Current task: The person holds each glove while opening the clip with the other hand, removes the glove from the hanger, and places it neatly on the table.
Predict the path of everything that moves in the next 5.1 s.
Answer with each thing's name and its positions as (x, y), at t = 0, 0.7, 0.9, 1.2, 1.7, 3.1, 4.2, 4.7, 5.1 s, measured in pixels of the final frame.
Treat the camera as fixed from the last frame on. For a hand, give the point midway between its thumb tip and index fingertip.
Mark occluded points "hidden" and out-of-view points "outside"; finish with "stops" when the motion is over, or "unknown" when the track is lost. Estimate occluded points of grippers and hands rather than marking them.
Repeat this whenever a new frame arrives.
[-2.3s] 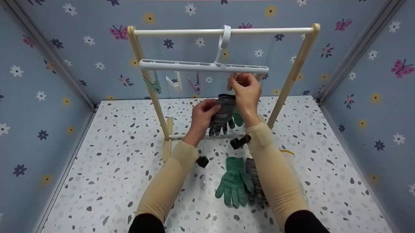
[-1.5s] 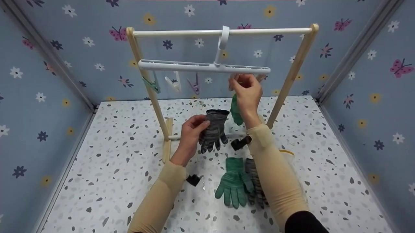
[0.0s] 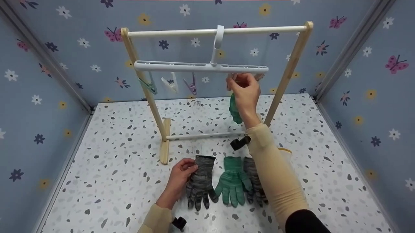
green knit glove: (235, 109) (235, 109) (235, 109) (235, 109) (235, 109) (228, 97) (233, 104) (237, 106) (236, 107)
left hand: (193, 160) (191, 163) (190, 163) (187, 161) (187, 151) (214, 85) (222, 89) (226, 92) (224, 94)
right hand: (227, 75) (230, 74) (232, 74) (235, 73) (238, 76) (228, 72) (233, 73) (237, 77) (237, 77)

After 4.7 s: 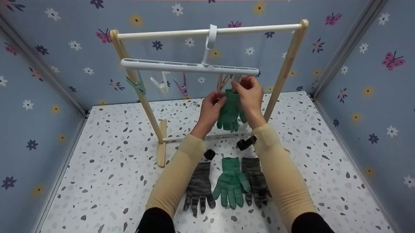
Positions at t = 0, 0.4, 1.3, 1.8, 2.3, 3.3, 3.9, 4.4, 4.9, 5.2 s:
green knit glove: (231, 111) (230, 112) (188, 134) (168, 152) (167, 165) (159, 185) (159, 193) (160, 201) stops
pale plastic clip hanger: (198, 68) (200, 69) (201, 68) (203, 69) (203, 69) (203, 69) (204, 69) (206, 64) stops
left hand: (221, 93) (220, 95) (183, 118) (158, 137) (155, 148) (151, 162) (157, 165) (155, 161) (161, 154) (166, 149)
right hand: (232, 78) (233, 78) (238, 77) (239, 77) (240, 77) (240, 77) (241, 75) stops

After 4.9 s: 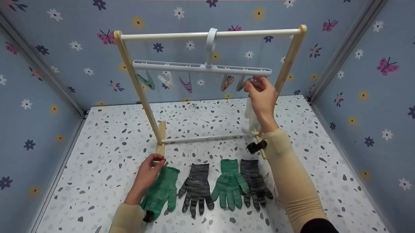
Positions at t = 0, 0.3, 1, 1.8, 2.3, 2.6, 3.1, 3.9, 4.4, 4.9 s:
white glove with yellow cuff: (250, 113) (250, 113) (250, 113) (250, 113) (250, 113) (250, 113) (250, 113) (247, 115) (244, 119) (240, 120)
left hand: (160, 155) (166, 150) (179, 135) (195, 117) (210, 107) (218, 105) (232, 97) (244, 98) (242, 99) (234, 105)
right hand: (244, 76) (244, 77) (247, 80) (257, 77) (254, 76) (254, 77) (253, 78) (253, 79) (254, 80) (257, 80)

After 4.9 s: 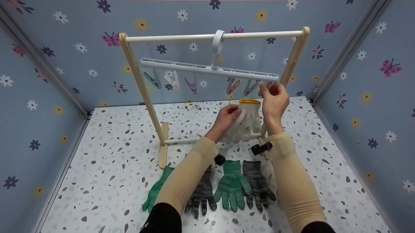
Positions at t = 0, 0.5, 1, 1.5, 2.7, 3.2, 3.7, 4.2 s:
white glove with yellow cuff: (244, 122) (235, 124) (227, 127) (210, 135) (136, 176) (131, 191) (136, 185) (139, 186)
pale plastic clip hanger: (212, 70) (212, 70) (213, 69) (213, 69) (212, 68) (212, 68) (215, 68) (227, 69)
left hand: (237, 106) (226, 108) (217, 112) (199, 120) (123, 159) (122, 168) (130, 161) (130, 161)
right hand: (260, 81) (262, 82) (264, 82) (264, 82) (263, 83) (264, 84) (266, 86) (272, 88)

